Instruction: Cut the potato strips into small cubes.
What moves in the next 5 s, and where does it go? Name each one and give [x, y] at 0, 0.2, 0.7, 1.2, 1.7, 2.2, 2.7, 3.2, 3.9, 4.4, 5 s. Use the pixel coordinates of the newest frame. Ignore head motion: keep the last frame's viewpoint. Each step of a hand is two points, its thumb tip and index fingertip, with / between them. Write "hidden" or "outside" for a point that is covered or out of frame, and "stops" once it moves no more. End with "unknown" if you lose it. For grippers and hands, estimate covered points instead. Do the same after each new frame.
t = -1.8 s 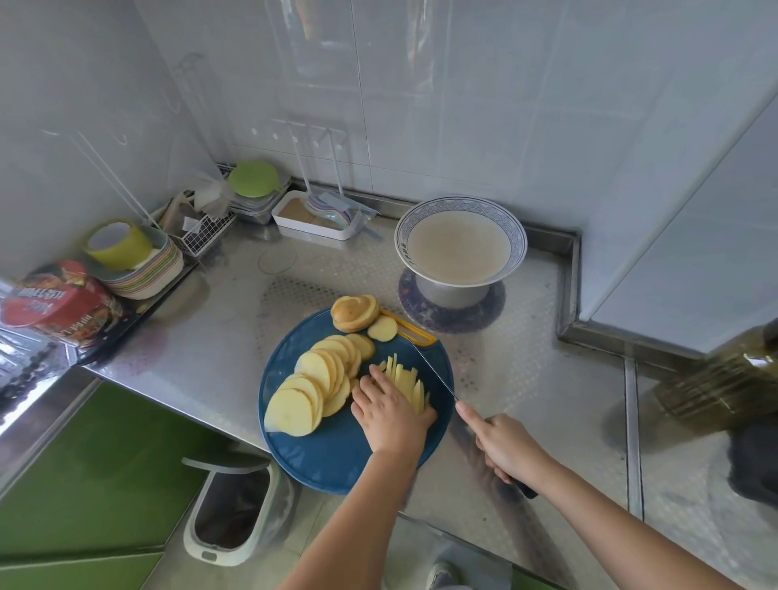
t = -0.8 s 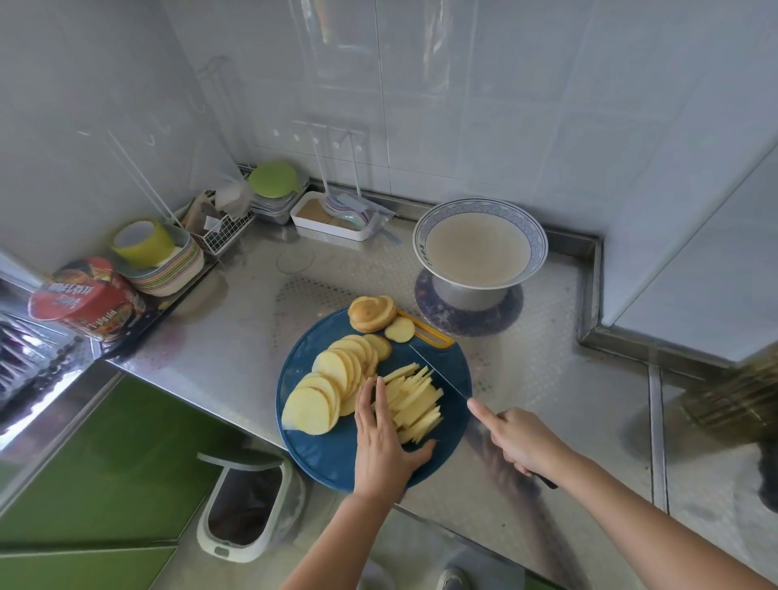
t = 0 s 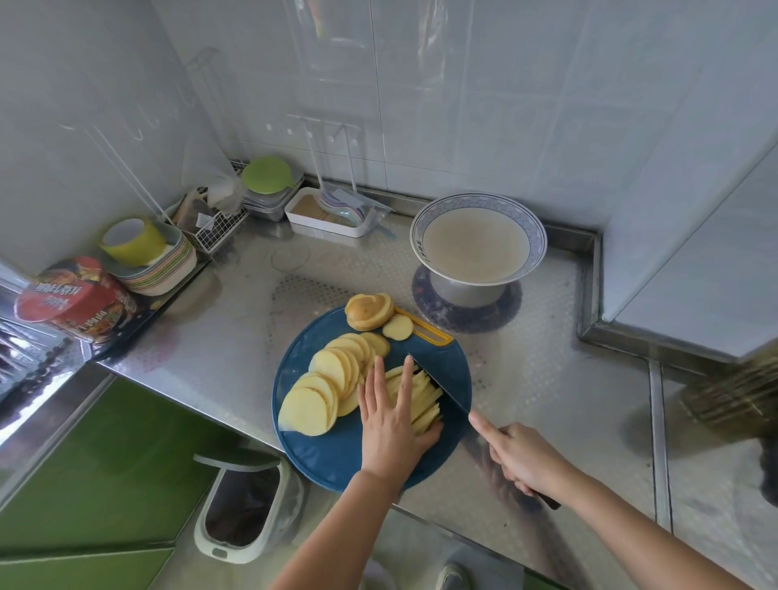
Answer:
black kitchen knife: [470, 416] [471, 410] [472, 395] [463, 405] [465, 400] [463, 410] [463, 412] [460, 412] [456, 405] [452, 396] [448, 395]
left hand: [440, 425]/[405, 357] [440, 427]/[425, 364] [434, 422]/[410, 390] [442, 428]/[397, 369] [439, 409]/[401, 376] [438, 410]/[396, 387] [442, 415]/[397, 386] [439, 415]/[399, 379] [439, 436]/[401, 392] [442, 416]/[402, 385] [441, 419]/[402, 387]
right hand: [469, 413]/[511, 452] [470, 407]/[510, 447] [470, 388]/[503, 437] [461, 395]/[499, 443] [464, 397]/[504, 438] [466, 407]/[509, 447] [467, 413]/[508, 455] [463, 406]/[504, 452] [455, 397]/[499, 444] [451, 388]/[483, 437] [448, 389]/[481, 433]

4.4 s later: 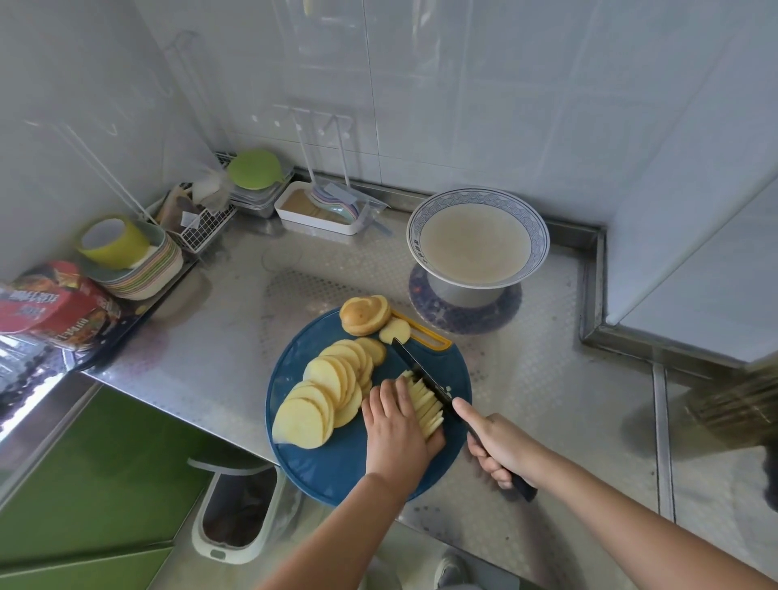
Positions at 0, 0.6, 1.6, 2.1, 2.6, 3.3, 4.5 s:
left hand: [442, 426]/[400, 392] [441, 429]/[400, 394] [440, 420]/[394, 392] [437, 414]/[393, 356] [442, 421]/[402, 388] stops
right hand: [452, 398]/[484, 449] [448, 399]/[483, 445] [454, 412]/[501, 451] [454, 414]/[495, 461] [456, 406]/[499, 451] [448, 394]/[491, 435] [456, 405]/[496, 458]

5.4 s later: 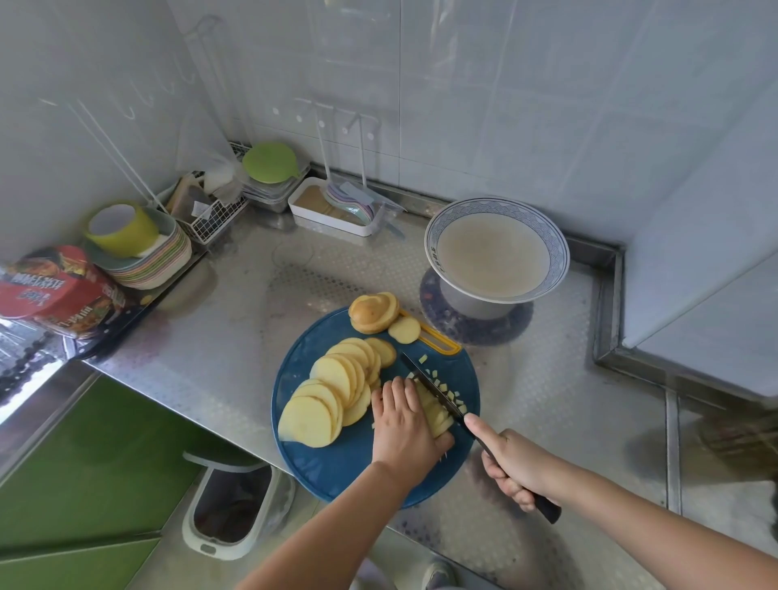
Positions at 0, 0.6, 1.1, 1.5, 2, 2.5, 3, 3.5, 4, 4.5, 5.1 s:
black kitchen knife: [464, 423] [453, 417] [471, 422] [473, 437] [471, 440] [462, 435] [471, 430] [467, 431] [460, 426] [457, 426] [466, 430]
left hand: [449, 434]/[406, 397] [452, 432]/[409, 391] [454, 428]/[406, 391] [452, 424]/[407, 391] [444, 419]/[409, 386] [443, 419]/[409, 390] [446, 426]/[410, 389] [446, 426]/[410, 389] [447, 429]/[409, 392] [451, 442]/[407, 398] [451, 448]/[413, 393]
right hand: [463, 413]/[503, 467] [451, 411]/[489, 462] [469, 405]/[499, 464] [472, 430]/[506, 489] [471, 436]/[506, 494] [460, 430]/[499, 487] [467, 414]/[509, 472] [463, 417]/[506, 475] [460, 413]/[501, 469] [457, 417]/[496, 466] [466, 411]/[498, 468]

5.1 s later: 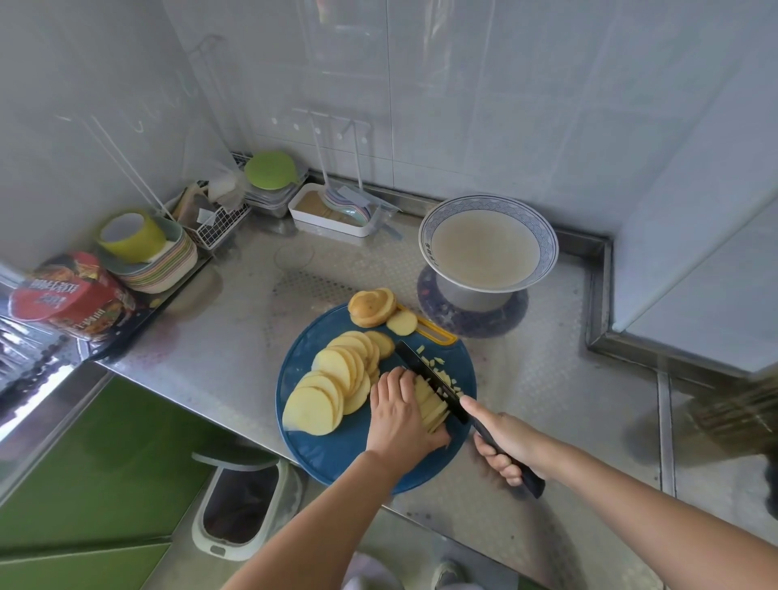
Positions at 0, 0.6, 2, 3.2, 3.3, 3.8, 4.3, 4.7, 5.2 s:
black kitchen knife: [462, 412] [466, 413] [457, 416] [458, 416] [456, 416] [462, 421] [454, 428] [451, 427] [448, 425]
left hand: [449, 431]/[412, 381] [445, 434]/[408, 381] [441, 427]/[407, 387] [441, 428]/[409, 388] [441, 428]/[409, 388] [443, 433]/[404, 384] [439, 425]/[401, 388] [438, 427]/[401, 389] [436, 421]/[399, 391]
right hand: [461, 395]/[494, 447] [465, 397]/[500, 453] [453, 401]/[493, 455] [456, 400]/[487, 454] [455, 399]/[487, 455] [462, 407]/[493, 468] [455, 416]/[490, 477] [452, 415]/[489, 473] [449, 413]/[487, 467]

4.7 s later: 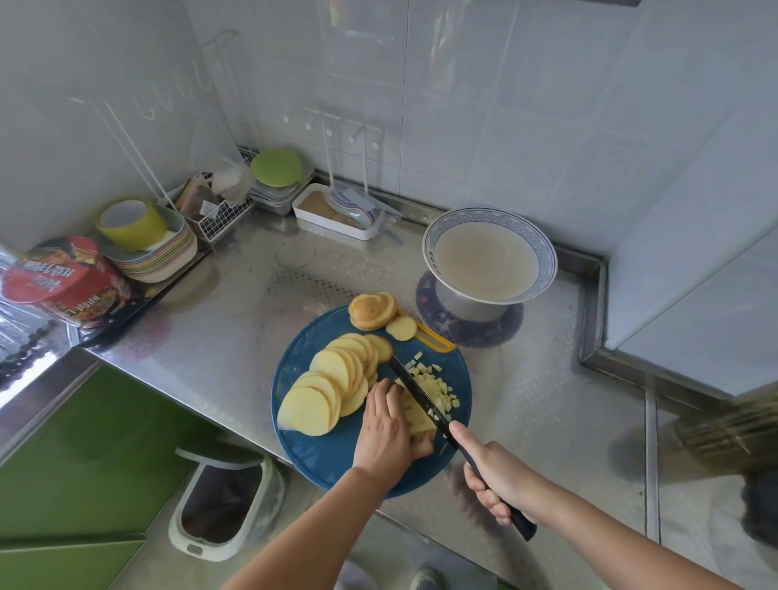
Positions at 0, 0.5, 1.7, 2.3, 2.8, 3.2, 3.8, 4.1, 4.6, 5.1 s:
left hand: [434, 433]/[398, 393] [431, 427]/[395, 395] [434, 442]/[401, 394] [435, 441]/[399, 394] [431, 440]/[398, 395] [431, 437]/[395, 394] [430, 428]/[394, 395] [430, 428]/[393, 394] [439, 445]/[394, 396] [433, 452]/[395, 397]
right hand: [450, 421]/[484, 480] [447, 419]/[482, 475] [451, 412]/[481, 465] [458, 420]/[486, 481] [450, 433]/[481, 493] [447, 428]/[481, 487] [443, 427]/[478, 484] stops

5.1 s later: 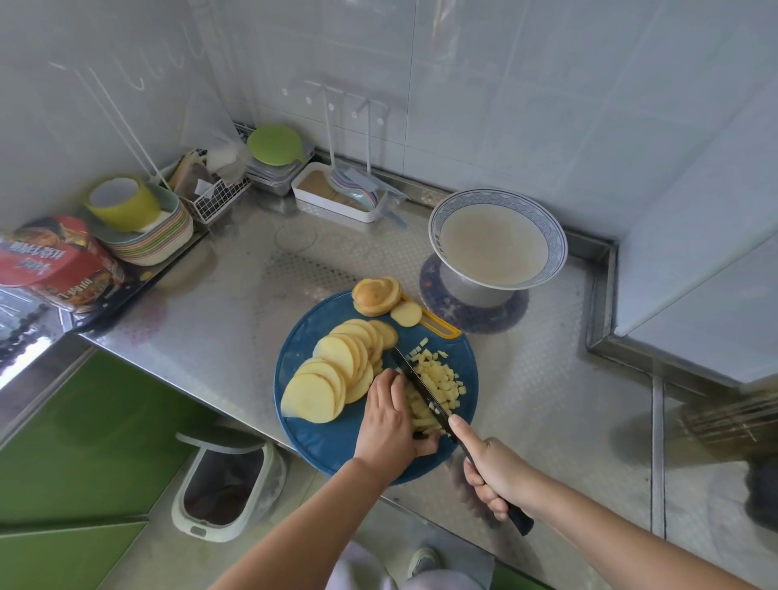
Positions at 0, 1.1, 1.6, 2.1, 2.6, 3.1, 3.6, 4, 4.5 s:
black kitchen knife: [447, 426] [443, 424] [443, 425] [441, 420] [452, 420] [449, 409] [458, 421] [450, 427] [455, 421]
left hand: [440, 439]/[401, 384] [436, 443]/[401, 384] [436, 437]/[403, 383] [437, 436]/[401, 381] [437, 433]/[404, 382] [435, 425]/[404, 383] [430, 424]/[404, 381] [432, 425]/[400, 376] [423, 405]/[392, 372]
right hand: [449, 413]/[485, 468] [444, 413]/[476, 470] [444, 414]/[480, 468] [440, 408]/[466, 463] [453, 407]/[476, 469] [449, 394]/[469, 458] [458, 413]/[484, 476] [450, 419]/[474, 483] [454, 417]/[480, 481]

